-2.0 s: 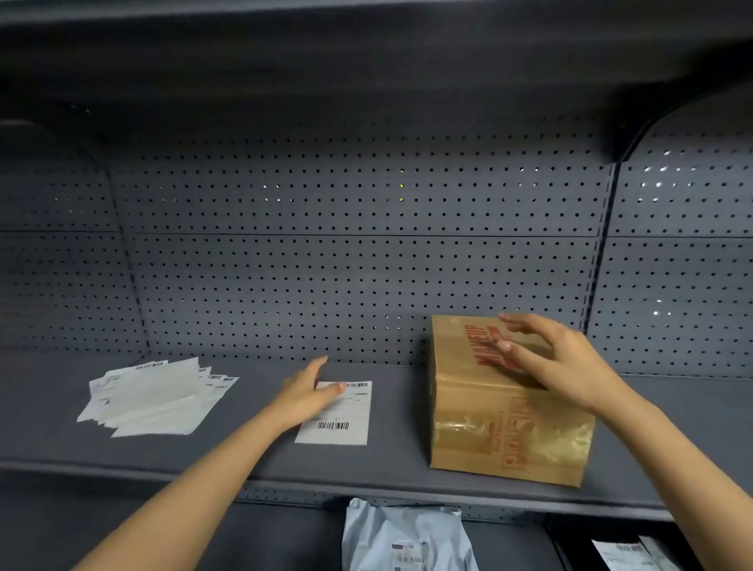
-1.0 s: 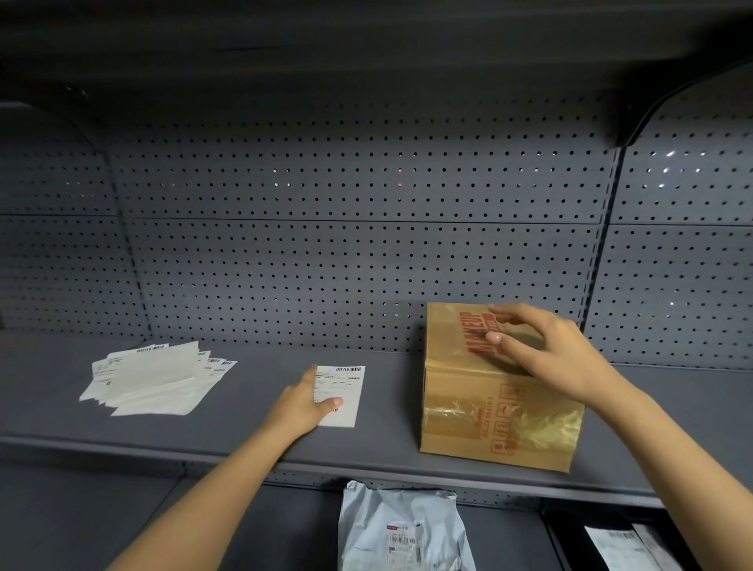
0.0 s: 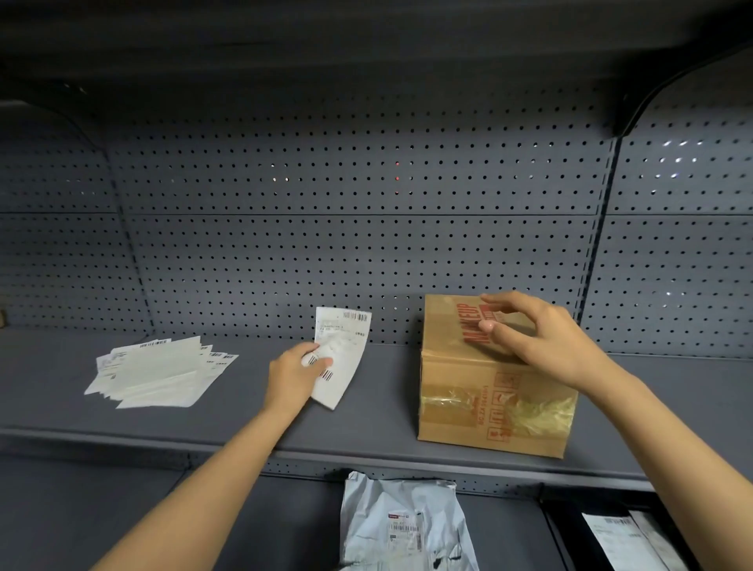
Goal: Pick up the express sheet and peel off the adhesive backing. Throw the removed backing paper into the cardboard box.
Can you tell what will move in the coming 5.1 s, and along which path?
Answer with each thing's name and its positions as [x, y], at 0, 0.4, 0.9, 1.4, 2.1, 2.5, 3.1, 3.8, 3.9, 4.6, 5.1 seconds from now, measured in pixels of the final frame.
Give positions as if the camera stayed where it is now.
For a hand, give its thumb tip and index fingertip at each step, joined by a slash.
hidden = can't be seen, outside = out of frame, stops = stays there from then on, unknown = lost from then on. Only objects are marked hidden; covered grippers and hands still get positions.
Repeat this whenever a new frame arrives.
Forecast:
white printed express label: [339, 356] [416, 273] [480, 259] [550, 308] [585, 351] [589, 363] [562, 350] [516, 354] [520, 342] [564, 275] [573, 279]
translucent backing paper: hidden hidden hidden hidden hidden hidden hidden [489, 354] [489, 355] [448, 279] [399, 291]
left hand: [328, 359]/[321, 348] [400, 286]/[377, 251] [471, 282]/[430, 228] [460, 265]/[463, 243] [479, 273]/[496, 284] [476, 287]/[498, 303] [487, 278]/[500, 289] [510, 277]/[523, 285] [497, 278]/[511, 289] [385, 286]/[394, 285] [324, 288]/[337, 275]
right hand: [480, 322]/[475, 296] [484, 287]/[478, 261] [516, 232]/[531, 216] [575, 252]/[569, 229] [585, 277]/[567, 251] [575, 284]/[566, 261] [544, 295]/[585, 220] [529, 277]/[520, 291] [534, 277]/[524, 292] [635, 270]/[625, 288] [675, 272]/[655, 279]

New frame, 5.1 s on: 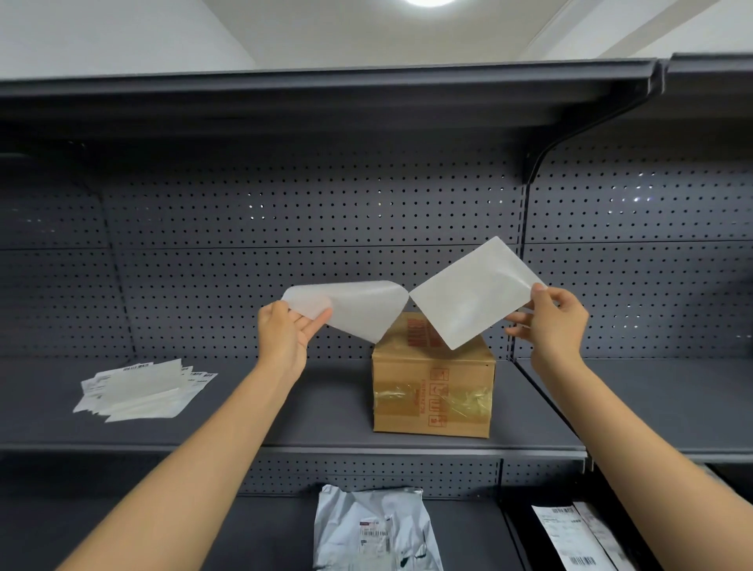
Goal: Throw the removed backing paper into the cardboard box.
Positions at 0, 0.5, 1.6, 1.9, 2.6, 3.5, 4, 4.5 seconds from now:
white printed express label: [475, 292] [422, 299] outside outside outside outside outside outside
translucent backing paper: [351, 306] [282, 299] outside outside outside outside outside hidden
left hand: [291, 305]/[301, 294] [249, 313]/[260, 300] outside outside outside outside outside outside
right hand: [541, 285]/[529, 290] [482, 284]/[472, 291] [18, 383]/[15, 395] outside outside outside outside outside

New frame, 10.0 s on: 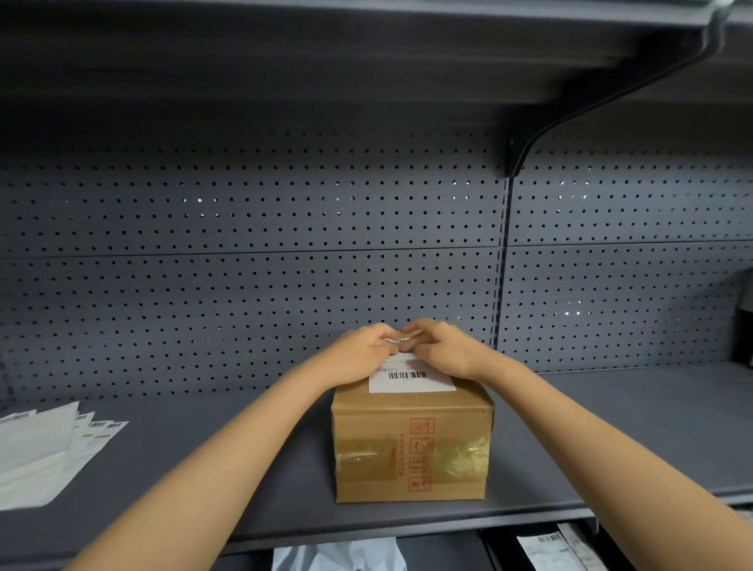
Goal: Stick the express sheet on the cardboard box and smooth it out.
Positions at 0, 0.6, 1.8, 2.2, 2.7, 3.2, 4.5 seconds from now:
left hand: [388, 345]/[405, 336] [373, 343]/[387, 329] [358, 338]/[368, 321] [370, 356]/[392, 337] [388, 369]/[405, 341] [387, 373]/[403, 345] [336, 387]/[352, 355]
right hand: [415, 345]/[399, 331] [429, 338]/[416, 324] [441, 338]/[428, 324] [435, 355]/[410, 338] [430, 375]/[405, 347] [437, 382]/[411, 354] [489, 389]/[474, 373]

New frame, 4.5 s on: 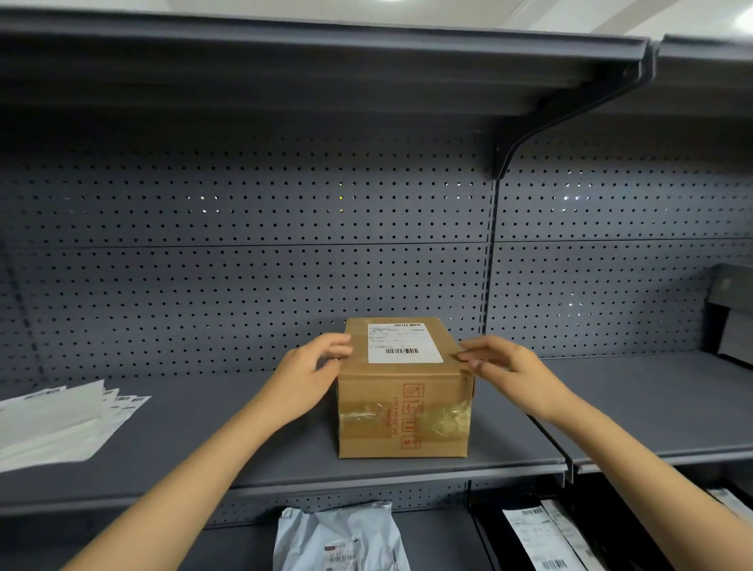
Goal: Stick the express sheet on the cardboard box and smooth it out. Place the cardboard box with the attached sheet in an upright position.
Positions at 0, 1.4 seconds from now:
brown taped cardboard box with red print: [404, 387] [398, 330]
left hand: [339, 357]/[354, 331] [350, 387]/[339, 336]
right hand: [469, 359]/[457, 346] [445, 375]/[435, 336]

